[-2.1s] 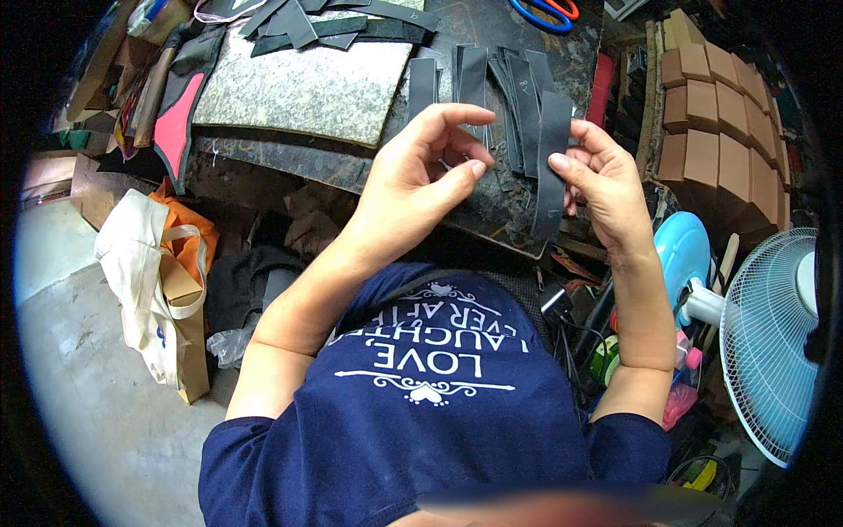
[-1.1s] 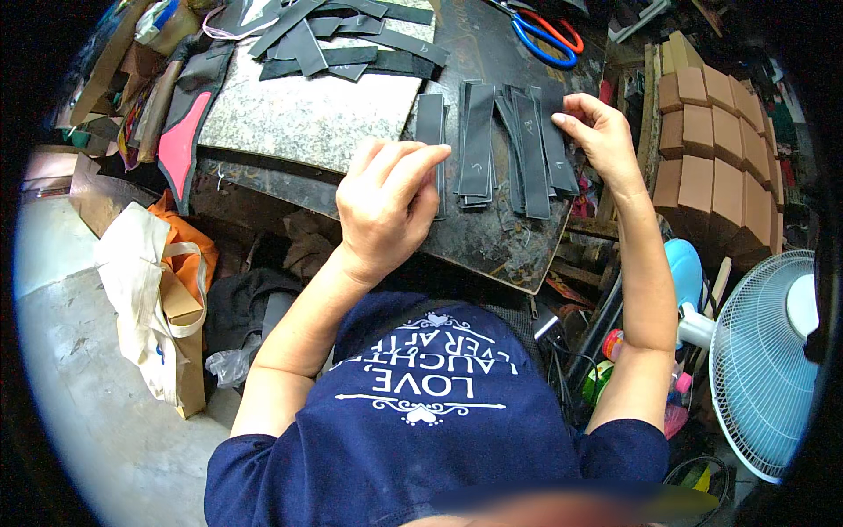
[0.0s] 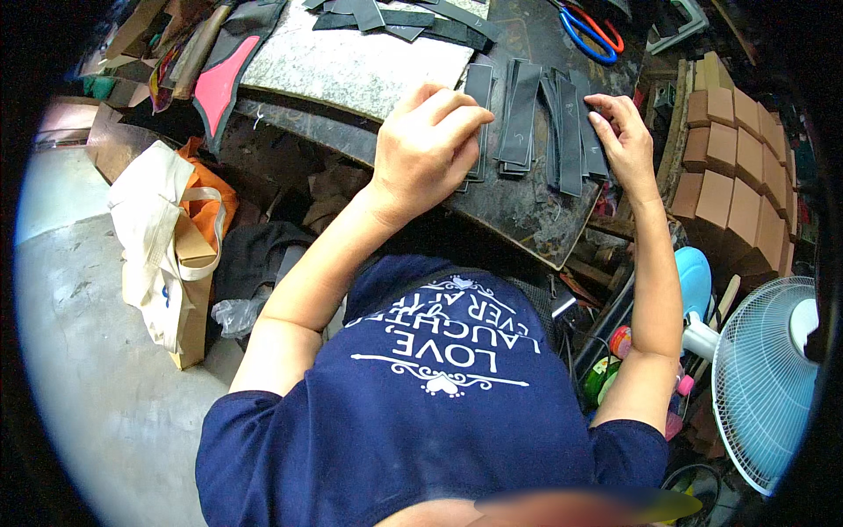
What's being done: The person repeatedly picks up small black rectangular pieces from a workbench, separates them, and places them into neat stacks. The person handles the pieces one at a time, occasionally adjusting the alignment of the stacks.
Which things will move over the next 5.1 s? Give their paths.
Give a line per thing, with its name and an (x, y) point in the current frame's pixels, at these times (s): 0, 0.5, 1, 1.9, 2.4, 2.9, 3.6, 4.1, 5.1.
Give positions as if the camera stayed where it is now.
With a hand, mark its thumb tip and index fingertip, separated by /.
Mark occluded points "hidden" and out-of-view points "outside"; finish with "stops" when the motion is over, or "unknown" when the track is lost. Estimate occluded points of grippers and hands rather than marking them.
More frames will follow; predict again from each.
black rectangular strip: (569, 137) (569, 137) (569, 137) (569, 137) (572, 136) (609, 175) (569, 231) (600, 135) (583, 115)
left hand: (468, 130)/(489, 116) (454, 110)/(471, 90) (482, 169)/(477, 123) (472, 156)/(467, 135) (472, 155)/(466, 137) (456, 144)/(457, 119) (565, 225)/(564, 208) (459, 121)/(471, 102) (463, 134)/(477, 121)
right hand: (591, 114)/(589, 99) (594, 111)/(589, 99) (588, 110)/(584, 96) (552, 136)/(578, 114) (564, 183)/(590, 190) (634, 198)/(651, 201) (572, 205)/(573, 191) (606, 113)/(603, 108) (558, 126)/(583, 107)

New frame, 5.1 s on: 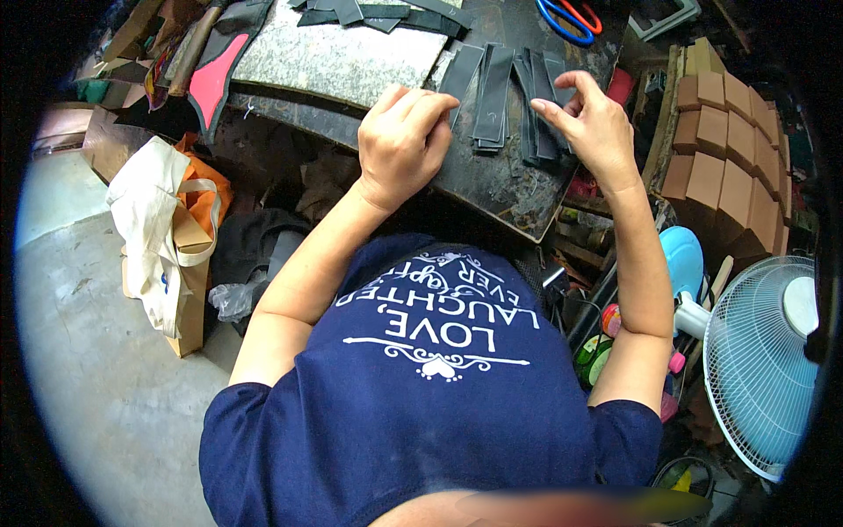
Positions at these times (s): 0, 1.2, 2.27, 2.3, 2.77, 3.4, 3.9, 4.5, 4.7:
black rectangular strip: hidden (565, 104) (575, 98) (575, 97) (574, 95) (573, 92) (576, 96) (610, 91) (628, 84)
left hand: (440, 116)/(453, 103) (456, 131)/(470, 108) (448, 145)/(446, 125) stops
right hand: (536, 105)/(560, 87) (567, 111)/(579, 92) (577, 105)/(590, 90) (579, 104)/(591, 90) (567, 104)/(582, 90) (604, 91)/(604, 84) (568, 109)/(583, 96) (611, 86)/(611, 84) (629, 82)/(629, 76)

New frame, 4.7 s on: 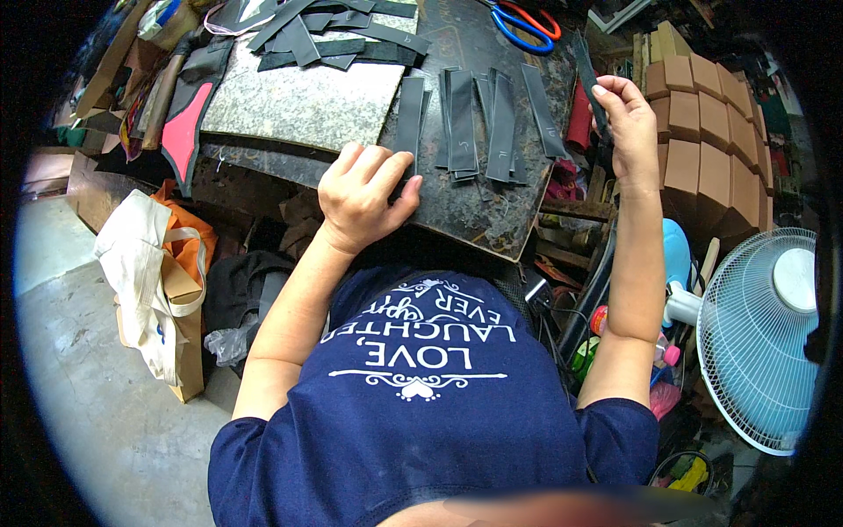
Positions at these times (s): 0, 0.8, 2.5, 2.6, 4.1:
black rectangular strip: (591, 87) (533, 99) stops
right hand: (592, 84)/(592, 78) (518, 116)/(535, 122) (503, 132)/(521, 121) (503, 131)/(520, 120) (519, 142)/(523, 138)

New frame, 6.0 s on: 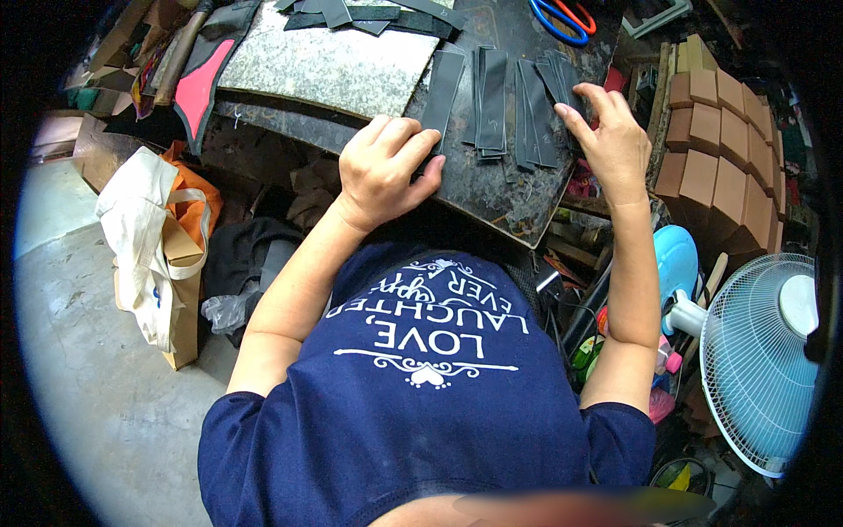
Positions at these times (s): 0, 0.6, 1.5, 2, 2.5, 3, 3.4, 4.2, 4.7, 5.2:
small bunch of black strips: (564, 95) (568, 90) (568, 90) (561, 84) (558, 73) (561, 86) (564, 97) stops
small stack of black strips: (533, 116) (530, 103) (562, 104) (554, 93) (553, 79) (555, 90) (557, 102) stops
black rectangular strip: hidden hidden hidden hidden (426, 8) (426, 8) (450, 17) (438, 100) (442, 95) (442, 95)
right hand: (560, 108)/(580, 96) (518, 143)/(542, 118) (591, 111)/(587, 97) (550, 105)/(574, 100) (549, 86)/(574, 73) (487, 38)/(490, 17) (494, 22)/(499, 15) (435, 159)/(449, 151) (450, 90)/(466, 81) (423, 14)/(428, 9)

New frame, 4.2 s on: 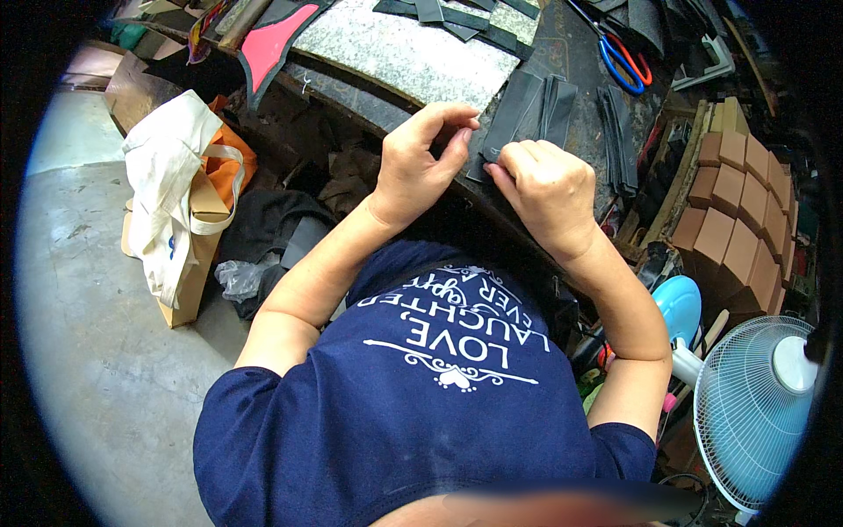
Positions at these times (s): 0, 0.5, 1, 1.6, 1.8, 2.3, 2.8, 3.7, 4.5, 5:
black rectangular strip: hidden (487, 31) (481, 22) (491, 137) (491, 143) (509, 115) stops
black rectangular strip: hidden hidden (488, 35) (494, 112) (503, 119) (465, 135) (461, 135) (670, 152) hidden hidden
left hand: (467, 133)/(474, 111) (487, 164)/(501, 146) (488, 161)/(500, 146) (487, 113)/(504, 102) (494, 129)/(513, 114) (466, 134)/(485, 112) (457, 140)/(473, 99) (457, 123)/(482, 106) (473, 128)/(494, 110) (479, 118)/(490, 99)
right hand: (494, 170)/(509, 166) (521, 109)/(537, 105) (507, 32)/(511, 29) (524, 153)/(520, 165) (536, 141)/(535, 136) (548, 79)/(546, 81) (541, 77)/(548, 70) (683, 124)/(681, 110) (571, 60)/(570, 53) (475, 38)/(488, 32)

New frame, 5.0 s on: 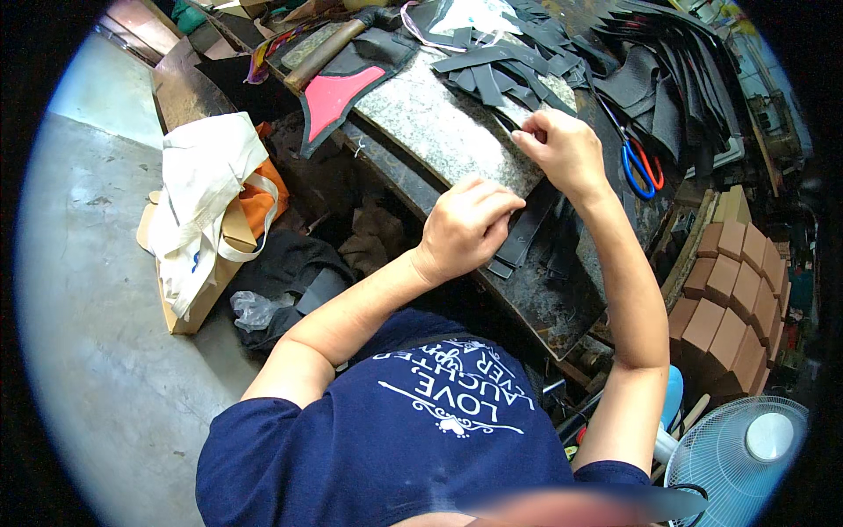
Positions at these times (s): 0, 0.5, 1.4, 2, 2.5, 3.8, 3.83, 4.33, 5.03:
black rectangular strip: (493, 111) (516, 187) (568, 240) (604, 232) (529, 217) (540, 223) stops
black rectangular strip: (487, 113) (499, 173) (547, 203) (509, 197) (495, 207) (607, 247) (638, 241) (626, 240) hidden
left hand: (506, 214)/(520, 200) (516, 183)/(524, 167) (544, 235)/(561, 221) (513, 220)/(528, 199) (495, 215)/(505, 189) (533, 264)/(550, 235) (527, 261)/(547, 234) (500, 204)/(521, 185) (509, 212)/(527, 190)
right hand: (515, 135)/(526, 130) (529, 236)/(543, 228) (581, 217)/(579, 231) (629, 214)/(628, 215) (553, 189)/(561, 188) (630, 236)/(630, 225) (654, 237)/(655, 226) (628, 212)/(629, 206) (512, 137)/(521, 120)

